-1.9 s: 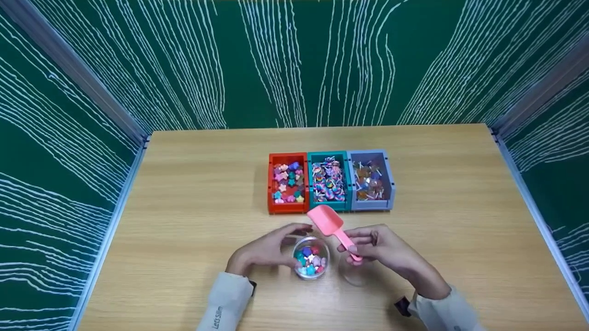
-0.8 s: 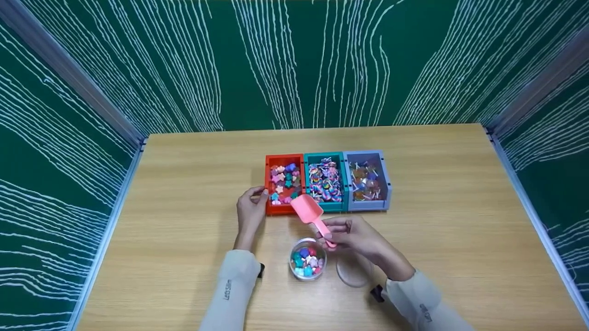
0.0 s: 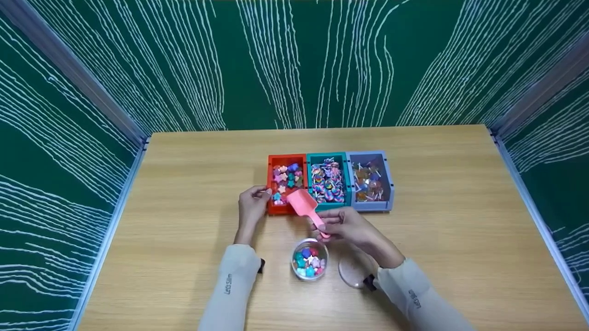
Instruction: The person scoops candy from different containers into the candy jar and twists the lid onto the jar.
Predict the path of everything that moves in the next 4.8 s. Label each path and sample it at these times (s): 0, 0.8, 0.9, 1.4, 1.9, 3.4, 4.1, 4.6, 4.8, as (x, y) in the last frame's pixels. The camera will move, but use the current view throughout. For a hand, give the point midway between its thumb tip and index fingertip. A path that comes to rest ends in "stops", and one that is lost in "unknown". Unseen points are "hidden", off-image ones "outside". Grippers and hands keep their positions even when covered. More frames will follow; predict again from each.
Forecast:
pink plastic scoop: (306, 206) (296, 202) (295, 201) (293, 199) (291, 196) (288, 192) stops
right hand: (330, 220) (313, 211) (312, 208) (309, 200) (307, 201) stops

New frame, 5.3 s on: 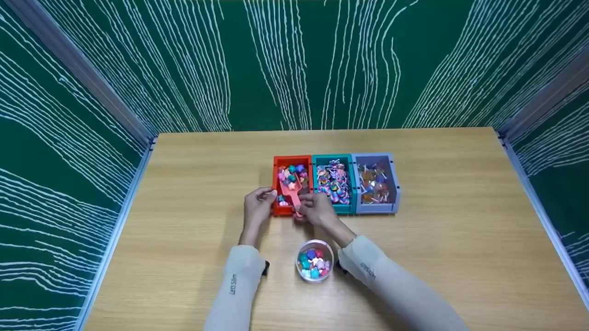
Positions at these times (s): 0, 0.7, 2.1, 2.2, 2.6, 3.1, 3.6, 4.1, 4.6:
pink plastic scoop: (293, 192) (293, 192) (297, 186) (297, 187) (300, 192) (305, 199) (317, 208) (327, 221) (332, 233)
scoopful of star-shaped candies: (290, 177) (289, 178) (292, 175) (293, 177) (297, 184) (301, 193) (313, 201) (322, 214) (328, 226)
right hand: (308, 201) (309, 202) (314, 201) (315, 201) (320, 207) (327, 214) (342, 224) (352, 238) (359, 252)

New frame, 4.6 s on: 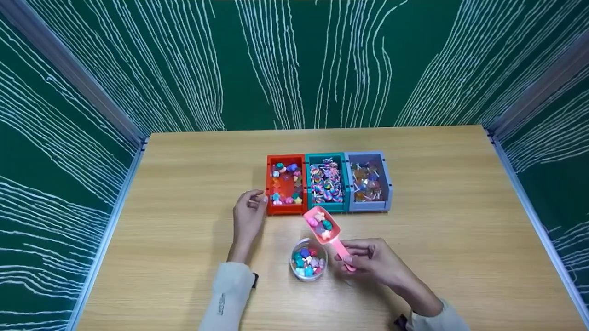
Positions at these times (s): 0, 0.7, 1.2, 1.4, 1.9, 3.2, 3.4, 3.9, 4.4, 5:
pink plastic scoop: (326, 231) (328, 249) (327, 260) (328, 261) (328, 265) (328, 264) (328, 264) (330, 262) (329, 261) (332, 243)
scoopful of star-shaped candies: (321, 224) (322, 242) (320, 254) (320, 255) (319, 259) (308, 259) stops
left hand: (278, 193) (315, 244) (321, 254) stops
right hand: (353, 250) (356, 266) (358, 277) (358, 277) (361, 279) (357, 275) (358, 275) (359, 271) (360, 267) (364, 255)

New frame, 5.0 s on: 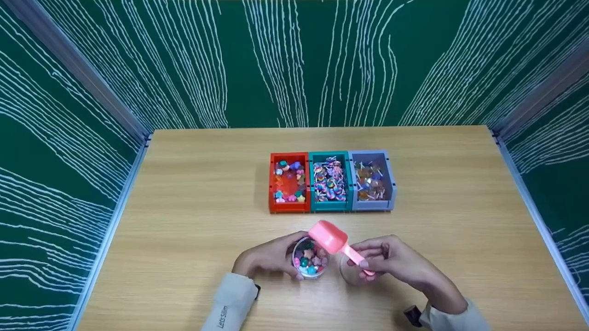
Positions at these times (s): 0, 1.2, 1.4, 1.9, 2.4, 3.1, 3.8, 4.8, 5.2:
pink plastic scoop: (335, 242) (345, 215) (346, 214) (345, 211) (342, 207) (341, 206) (337, 204) stops
left hand: (323, 253) (280, 187) (282, 185) stops
right hand: (367, 254) (367, 229) (367, 226) (364, 219) (361, 213) (360, 210) (357, 206) (352, 202) (349, 202)

